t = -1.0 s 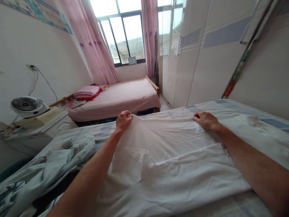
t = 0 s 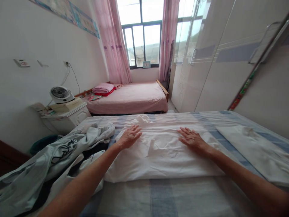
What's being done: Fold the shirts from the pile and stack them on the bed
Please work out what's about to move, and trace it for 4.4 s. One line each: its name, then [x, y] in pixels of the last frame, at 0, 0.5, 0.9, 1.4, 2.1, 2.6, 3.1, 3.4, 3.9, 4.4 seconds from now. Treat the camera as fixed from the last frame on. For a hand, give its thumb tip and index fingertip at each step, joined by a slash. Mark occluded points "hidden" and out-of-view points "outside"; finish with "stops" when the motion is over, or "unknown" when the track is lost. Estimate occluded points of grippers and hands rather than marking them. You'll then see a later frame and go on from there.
white T-shirt with colorful print: [163, 151] [166, 149] [166, 147] [166, 149] [159, 151] [161, 151] [165, 151] [165, 151] [167, 149] [171, 149]
left hand: [139, 134]/[140, 129] [149, 150]/[151, 140] [147, 153]/[149, 144] [149, 144]/[151, 136] [140, 134]/[139, 131] [142, 136]/[139, 130] [141, 136]/[139, 130] [141, 136]/[139, 130] [135, 123]/[136, 122] [139, 121]/[137, 116]
right hand: [181, 138]/[178, 130] [181, 153]/[178, 141] [206, 148]/[204, 140] [155, 137]/[151, 132] [136, 117]/[136, 114] [135, 116]/[136, 114] [152, 134]/[149, 129] [161, 130]/[160, 124] [191, 123]/[186, 121] [192, 124]/[190, 123]

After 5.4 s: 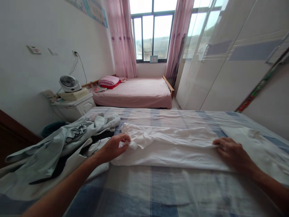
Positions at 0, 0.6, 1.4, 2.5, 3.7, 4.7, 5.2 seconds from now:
left hand: [125, 146]/[130, 145] [129, 123]/[127, 128] [136, 135]/[136, 129] [135, 137]/[136, 129] [134, 138]/[136, 129] [135, 137]/[136, 129] [136, 135]/[137, 129]
right hand: [217, 147]/[213, 145] [209, 127]/[205, 126] [215, 141]/[218, 143] [226, 150]/[224, 150] [207, 131]/[206, 129] [197, 134]/[195, 126] [196, 135]/[196, 128]

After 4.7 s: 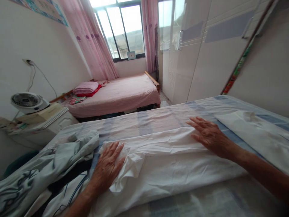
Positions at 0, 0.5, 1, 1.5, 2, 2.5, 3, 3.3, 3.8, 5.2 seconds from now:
white T-shirt with colorful print: [165, 164] [168, 158] [174, 174] [171, 172] [174, 170] [176, 172] [177, 169] [177, 169] [176, 165] [164, 161]
left hand: [123, 158]/[124, 145] [123, 155]/[124, 146] [106, 193]/[118, 177] [109, 191]/[115, 181] [113, 181]/[114, 179] [109, 177]/[111, 176] [115, 185]/[117, 181] [115, 182]/[118, 174] [110, 162]/[113, 160] [117, 170]/[117, 157]
right hand: [196, 134]/[191, 123] [195, 134]/[193, 125] [145, 169]/[137, 166] [143, 173]/[142, 164] [152, 163]/[149, 163] [146, 173]/[141, 164] [152, 168]/[145, 163] [155, 166]/[145, 165] [148, 153]/[146, 147] [169, 151]/[166, 136]

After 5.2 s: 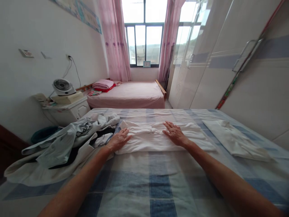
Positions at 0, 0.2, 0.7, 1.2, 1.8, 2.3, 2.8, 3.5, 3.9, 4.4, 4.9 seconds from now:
white T-shirt with colorful print: [160, 137] [158, 138] [162, 137] [160, 138] [163, 138] [164, 137] [161, 139] [166, 140] [168, 135] [187, 137] [187, 135]
left hand: [131, 136]/[130, 131] [129, 133]/[128, 129] [138, 122]/[140, 121] [136, 121]/[136, 123] [124, 122]/[125, 121] [125, 129]/[123, 132] unknown
right hand: [164, 132]/[164, 125] [191, 133]/[191, 129] [197, 121]/[196, 125] [196, 124]/[196, 126] [188, 125]/[190, 124] [188, 125]/[190, 125] [188, 125]/[190, 124] [170, 124]/[170, 117] [175, 124]/[170, 122] [201, 125]/[193, 125] [199, 127]/[199, 118]

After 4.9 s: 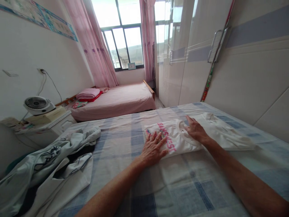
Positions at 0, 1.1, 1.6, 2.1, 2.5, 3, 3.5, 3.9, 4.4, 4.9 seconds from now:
white T-shirt with colorful print: [173, 137] [168, 137] [166, 142] [159, 140] [143, 138] [146, 160] [149, 157] [146, 157] [148, 154] [151, 156]
left hand: [168, 150]/[167, 138] [159, 136]/[157, 134] [161, 140]/[163, 139] [139, 135]/[143, 133] [127, 142]/[126, 129] [141, 149]/[141, 140] [139, 147]/[134, 138] [140, 148]/[139, 138] [155, 187]/[151, 150] [137, 146]/[131, 136]
right hand: [184, 126]/[183, 116] [183, 135]/[184, 144] [178, 140]/[177, 132] [169, 130]/[165, 125] [159, 134]/[154, 128] [141, 144]/[139, 134] [154, 143]/[156, 135] [151, 144]/[151, 133] [155, 141]/[155, 133] [150, 137]/[150, 129]

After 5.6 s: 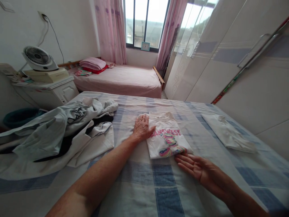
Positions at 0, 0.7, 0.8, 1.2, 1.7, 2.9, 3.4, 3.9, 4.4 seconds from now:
white T-shirt with colorful print: [165, 136] [180, 129] [191, 126] [227, 109] [236, 131] [240, 127] stops
pale gray shirt with black lettering: [65, 119] [65, 119] [65, 119] [65, 119] [65, 119] [65, 119] [74, 113] [145, 114] [168, 144]
left hand: [155, 126]/[148, 117] [153, 124]/[148, 117] [153, 123]/[149, 116] [152, 124]/[149, 119] [152, 125]/[149, 120] [82, 107]/[70, 105] [74, 110]/[73, 108] [174, 125]/[175, 120] [150, 125]/[142, 128]
right hand: [188, 158]/[183, 153] [173, 136]/[174, 135] [177, 135]/[179, 133] [235, 106]/[239, 100] [255, 140]/[255, 137] [170, 128]/[169, 123] [170, 128]/[169, 124] [171, 129]/[169, 124] [177, 130]/[173, 125]

